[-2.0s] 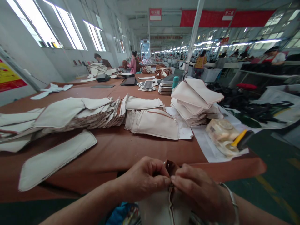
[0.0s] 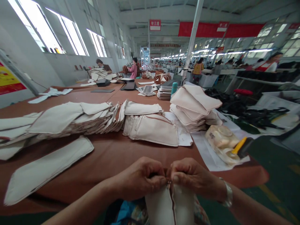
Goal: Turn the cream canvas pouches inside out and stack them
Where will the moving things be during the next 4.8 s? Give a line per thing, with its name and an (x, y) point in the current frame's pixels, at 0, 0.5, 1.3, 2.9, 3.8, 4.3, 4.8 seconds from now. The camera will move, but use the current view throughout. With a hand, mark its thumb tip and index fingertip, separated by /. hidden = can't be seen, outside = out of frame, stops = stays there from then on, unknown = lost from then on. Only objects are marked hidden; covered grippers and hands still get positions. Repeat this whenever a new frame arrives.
cream canvas pouch with brown trim: (170, 204) (167, 202) (167, 202) (168, 218) (165, 112) (197, 94) (197, 94)
left hand: (169, 184)/(160, 190) (168, 181)/(162, 186) (174, 174)/(167, 188) (169, 198)/(166, 204) (139, 144)/(134, 131) (141, 125)/(134, 120) (139, 125)/(131, 122)
right hand: (175, 176)/(179, 189) (180, 182)/(185, 188) (186, 182)/(177, 179) (179, 199)/(180, 203) (189, 96)/(187, 98) (175, 123)/(176, 122) (163, 121)/(167, 120)

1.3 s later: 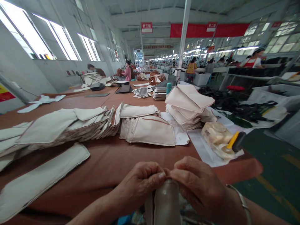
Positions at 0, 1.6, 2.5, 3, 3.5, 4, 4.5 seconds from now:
cream canvas pouch with brown trim: (164, 203) (165, 217) (160, 113) (191, 93) stops
cream canvas pouch with brown trim: (154, 131) (154, 131) (154, 131) (153, 131) (151, 135) (146, 138) (146, 141)
stack of cream canvas pouches: (148, 132) (148, 132) (148, 132) (147, 132) (146, 136) (143, 138) (143, 140)
left hand: (167, 175)/(162, 189) (163, 199)/(160, 205) (132, 148)/(126, 134) (136, 127)/(129, 123) (135, 128)/(126, 125) (130, 131)/(120, 129) (128, 137)/(126, 138)
right hand: (179, 181)/(170, 179) (173, 199)/(174, 202) (179, 96)/(178, 98) (171, 123)/(172, 122) (159, 122)/(163, 120) (152, 126)/(155, 121) (155, 128)/(156, 124)

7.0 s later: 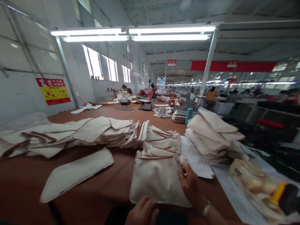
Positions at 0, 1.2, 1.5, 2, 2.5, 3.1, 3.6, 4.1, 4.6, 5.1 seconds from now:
cream canvas pouch with brown trim: (157, 180) outside outside outside (105, 190) outside outside outside outside outside
cream canvas pouch with brown trim: hidden (174, 210) (174, 210) (169, 190) (161, 188) (165, 175) stops
stack of cream canvas pouches: (157, 174) (164, 170) stops
left hand: (155, 200)/(158, 193) outside outside unknown
right hand: (180, 171)/(178, 168) outside outside outside/(149, 212) (159, 178)/(154, 163) (160, 185)/(155, 188) (158, 215)/(162, 218) (161, 211)/(159, 222) (167, 209)/(162, 218) outside

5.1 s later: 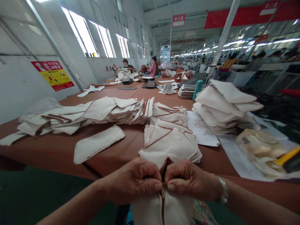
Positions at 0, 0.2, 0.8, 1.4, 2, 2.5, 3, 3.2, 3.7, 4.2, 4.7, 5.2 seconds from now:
cream canvas pouch with brown trim: (162, 206) (160, 203) (164, 200) (165, 196) (164, 198) (170, 196) (176, 192) (176, 193) (176, 196) (171, 197) (176, 195) (177, 194)
left hand: (164, 188)/(157, 194) (167, 184)/(156, 187) (167, 186)/(153, 189) (162, 182)/(152, 185) (161, 194)/(158, 188) (172, 185)/(169, 184) (169, 175)/(171, 179) (172, 174)/(170, 179) (170, 178)/(172, 182) (170, 176)/(171, 180) (176, 174)/(172, 178) (169, 173)/(172, 179)
right hand: (170, 190)/(173, 194) (173, 183)/(169, 187) (168, 183)/(175, 190) (186, 169)/(179, 165) (172, 178)/(165, 175) (171, 173)/(177, 180) (173, 179)/(179, 178) (175, 174)/(180, 179) (177, 179)/(181, 180) (181, 176)/(179, 178) (178, 171)/(179, 174) (178, 171)/(181, 179)

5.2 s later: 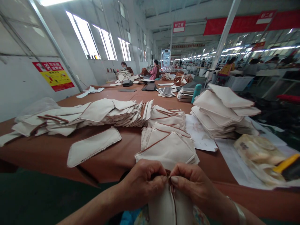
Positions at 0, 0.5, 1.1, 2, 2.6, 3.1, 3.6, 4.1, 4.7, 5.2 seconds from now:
cream canvas pouch with brown trim: (170, 205) (169, 208) (170, 206) (165, 206) (168, 210) (167, 210) (172, 211) (172, 211) (171, 209) (171, 195)
left hand: (162, 181)/(165, 187) (163, 182)/(161, 189) (162, 181)/(164, 181) (164, 181)/(164, 184) (164, 187)/(164, 191) (173, 179)/(165, 190) (170, 192)/(163, 197) (171, 189)/(161, 196) (173, 177)/(164, 194) (174, 167)/(163, 181)
right hand: (172, 180)/(174, 188) (172, 178)/(173, 189) (175, 178)/(176, 191) (174, 181)/(173, 191) (170, 187)/(173, 190) (178, 188)/(176, 198) (184, 183)/(180, 195) (189, 197)/(187, 199) (185, 197)/(185, 198) (191, 172)/(184, 158)

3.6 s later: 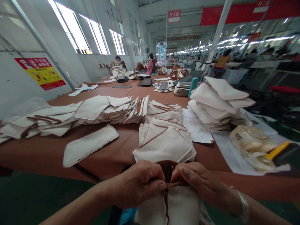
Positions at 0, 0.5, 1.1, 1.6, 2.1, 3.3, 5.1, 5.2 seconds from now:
cream canvas pouch with brown trim: (169, 204) (167, 204) (167, 202) (165, 187) hidden (220, 89) stops
cream canvas pouch with brown trim: (164, 145) (164, 145) (164, 145) (164, 145) (164, 145) (154, 151) hidden (125, 182)
left hand: (166, 187)/(159, 191) (166, 183)/(157, 191) (168, 172)/(159, 189) (169, 162)/(158, 176) (160, 143)/(159, 131) (156, 126)/(154, 128) unknown
right hand: (179, 177)/(176, 189) (185, 190)/(182, 192) (180, 190)/(181, 191) (186, 165)/(179, 152) unknown

